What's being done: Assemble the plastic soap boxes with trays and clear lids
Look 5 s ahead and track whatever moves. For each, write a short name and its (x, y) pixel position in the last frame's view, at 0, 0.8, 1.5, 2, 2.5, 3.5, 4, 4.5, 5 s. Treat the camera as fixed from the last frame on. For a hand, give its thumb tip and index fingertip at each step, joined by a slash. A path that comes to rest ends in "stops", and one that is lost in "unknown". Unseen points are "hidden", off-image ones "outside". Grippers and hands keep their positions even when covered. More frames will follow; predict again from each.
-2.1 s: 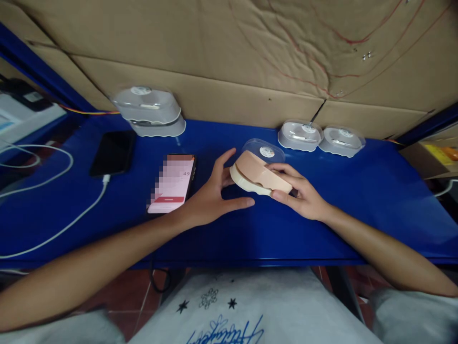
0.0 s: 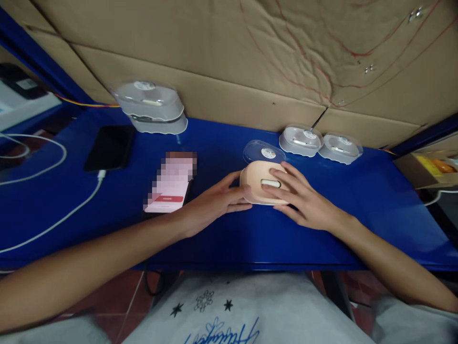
peach soap box shell: (260, 182) (361, 175) (254, 185) (253, 183) (252, 185) (257, 191) (265, 198) (333, 169) (358, 158)
cream soap box tray: (270, 183) (364, 176) (256, 184) (254, 182) (257, 183) (264, 188) (277, 196) hidden hidden
clear lid with sticker: (264, 152) (264, 152) (265, 149) (279, 153) (256, 180) (261, 188) (268, 196) (336, 165) (362, 153)
left hand: (255, 185)/(256, 171) (256, 200)/(257, 191) (236, 173)/(245, 171) (233, 170)/(247, 169) (231, 169)/(249, 171) (252, 185)/(249, 169) (257, 202)/(253, 180) (256, 198)/(258, 194) (255, 198)/(257, 196)
right hand: (278, 207)/(264, 189) (368, 190)/(362, 179) (275, 181)/(260, 162) (293, 165)/(281, 146) (266, 207)/(262, 174) (262, 220)/(274, 167) (265, 225)/(278, 172) unknown

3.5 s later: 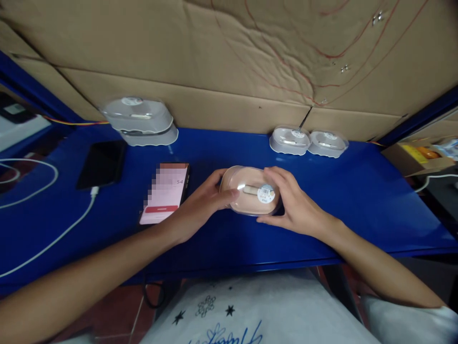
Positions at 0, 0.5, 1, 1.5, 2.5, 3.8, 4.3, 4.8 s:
peach soap box shell: (248, 193) (255, 200) (322, 166) (348, 153) (333, 147) stops
cream soap box tray: (250, 190) (260, 197) hidden hidden (330, 145) stops
clear lid with sticker: (252, 190) (258, 197) (325, 161) (351, 147) (335, 141) stops
grey soap box shell: (289, 143) (289, 143) (289, 143) (289, 143) (247, 192) (250, 183) (249, 174) (241, 182)
cream soap box tray: (288, 141) (288, 141) (288, 141) (288, 141) (247, 190) hidden (242, 195) (248, 182)
clear lid with sticker: (291, 137) (291, 137) (291, 137) (291, 137) (248, 184) (262, 162) stops
left hand: (243, 188)/(241, 173) (248, 204)/(245, 184) (249, 200)/(251, 196) (248, 200)/(251, 198) (244, 208)/(229, 161) (245, 200)/(232, 160) (247, 204)/(236, 164) (244, 205)/(234, 160)

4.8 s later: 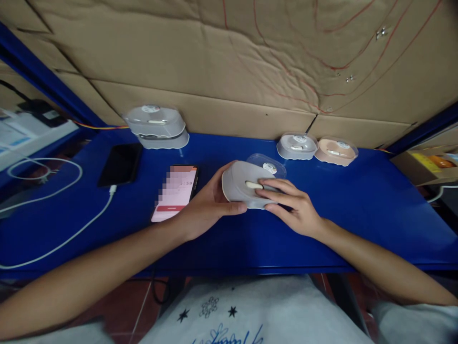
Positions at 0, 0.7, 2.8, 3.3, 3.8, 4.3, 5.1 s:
grey soap box shell: (247, 185) (252, 195) hidden (331, 152) stops
cream soap box tray: (253, 185) (252, 193) hidden (328, 150) stops
clear lid with sticker: (266, 166) (270, 156) hidden (332, 146) stops
grey soap box shell: (296, 149) (296, 149) (296, 149) (248, 159) (268, 210) (264, 187) (250, 192)
cream soap box tray: (296, 147) (296, 147) (296, 147) (250, 158) (267, 207) (256, 208) (255, 193)
clear lid with sticker: (298, 143) (298, 143) (298, 143) (249, 152) (267, 172) (263, 166) (263, 166)
left hand: (249, 207)/(240, 164) (243, 199)/(243, 178) (253, 201)/(256, 201) (243, 195)/(237, 167) (252, 227)/(256, 191) (256, 226)/(245, 170) (256, 214)/(241, 165)
right hand: (268, 208)/(256, 191) (291, 168)/(276, 153) unknown

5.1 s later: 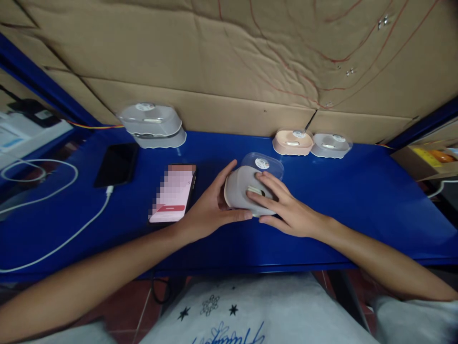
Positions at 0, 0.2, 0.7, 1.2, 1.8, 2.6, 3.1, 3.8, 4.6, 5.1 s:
peach soap box shell: (293, 145) (293, 145) (293, 145) (293, 145) (293, 145) (293, 145) (293, 145) (293, 145) (293, 145) (257, 161)
cream soap box tray: (292, 143) (292, 143) (292, 143) (292, 143) (292, 143) (292, 143) (292, 143) (292, 143) (292, 143) (280, 167)
clear lid with sticker: (294, 139) (294, 139) (294, 139) (294, 139) (294, 139) (294, 139) (294, 139) (294, 139) (294, 139) (260, 155)
grey soap box shell: (248, 190) (252, 196) (244, 191) (246, 193) (245, 196) (249, 199) (251, 196) (341, 184) (342, 147) (344, 149)
cream soap box tray: (254, 191) (252, 195) (245, 189) (247, 191) (246, 193) (247, 197) (248, 193) (340, 183) (341, 162) (342, 147)
clear lid with sticker: (263, 164) (261, 163) (264, 157) (248, 185) (248, 187) (251, 193) (253, 194) (345, 178) (344, 141) (345, 143)
left hand: (255, 212)/(240, 162) (247, 200)/(240, 170) (225, 176)/(235, 173) (229, 172)/(237, 169) (229, 170)/(241, 173) (236, 175)/(240, 175) (245, 193)/(239, 177) (246, 196)/(248, 190) (246, 198)/(250, 197) (244, 198)/(242, 173)
right hand: (261, 223)/(246, 196) (272, 204)/(257, 177) (281, 180)/(273, 157) (267, 210)/(256, 180) (267, 217)/(258, 184) (265, 223)/(260, 182) (265, 217)/(264, 173) (351, 196)/(350, 166) (338, 151)/(351, 131) (259, 181)/(253, 163)

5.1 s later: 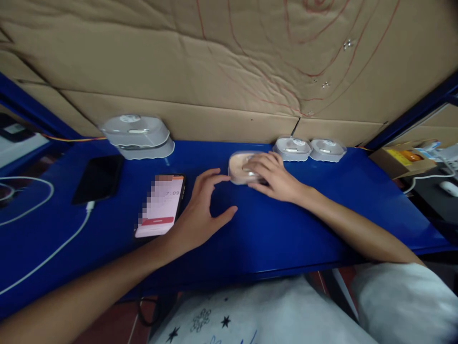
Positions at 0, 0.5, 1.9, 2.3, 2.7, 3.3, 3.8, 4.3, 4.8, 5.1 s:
peach soap box shell: (245, 169) (254, 205) (273, 167) (250, 188) (233, 199) (238, 207) (234, 199) (232, 203) stops
cream soap box tray: (268, 174) (255, 202) (247, 207) (236, 206) (237, 206) (238, 205) (234, 198) (234, 203) (231, 205) (229, 205)
clear lid with sticker: (248, 163) (247, 177) (244, 171) (244, 171) (244, 171) (252, 174) (252, 173) (235, 200) (232, 201) (231, 201)
left hand: (235, 206)/(231, 181) (241, 224)/(244, 198) (242, 222)/(239, 206) (245, 220)/(230, 201) (246, 226)/(223, 173) (242, 217)/(229, 181) (242, 214)/(225, 173) (247, 227)/(231, 174) (248, 228)/(230, 179) (247, 223)/(230, 177)
right hand: (249, 187)/(242, 171) (262, 189)/(250, 177) (294, 170)/(283, 172) (271, 204)/(261, 192) (252, 234)/(240, 203) (261, 193)/(258, 169) (270, 196)/(260, 167) (254, 227)/(247, 191) (253, 228)/(246, 194) (254, 224)/(245, 190)

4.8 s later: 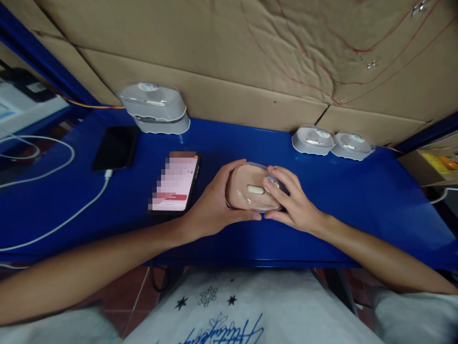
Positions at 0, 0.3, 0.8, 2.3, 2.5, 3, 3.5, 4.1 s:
peach soap box shell: (252, 189) (251, 189) (267, 157) (268, 143) stops
cream soap box tray: (255, 189) (253, 189) (272, 156) (273, 141) (269, 141) stops
clear lid with sticker: (255, 185) (253, 185) (269, 152) (270, 137) stops
grey soap box shell: (313, 143) (313, 143) (313, 143) (313, 143) (313, 143) (312, 143) (286, 182) (308, 144)
cream soap box tray: (313, 141) (313, 141) (313, 141) hidden hidden hidden (289, 181) hidden
clear lid with sticker: (314, 137) (314, 137) (314, 137) (314, 137) (314, 137) (314, 138) (288, 176) (310, 139)
left hand: (262, 216)/(247, 163) (261, 211)/(247, 162) (252, 197)/(249, 162) (250, 201)/(258, 192) (251, 202)/(259, 194) (251, 203)/(258, 196) (252, 205)/(261, 188) (252, 204)/(261, 191)
right hand: (266, 217)/(265, 180) (266, 213)/(264, 177) (275, 172)/(270, 147) (273, 154)/(274, 131) (277, 152)/(281, 128) (288, 154)/(294, 134) (281, 199)/(273, 163) (301, 156)/(301, 132)

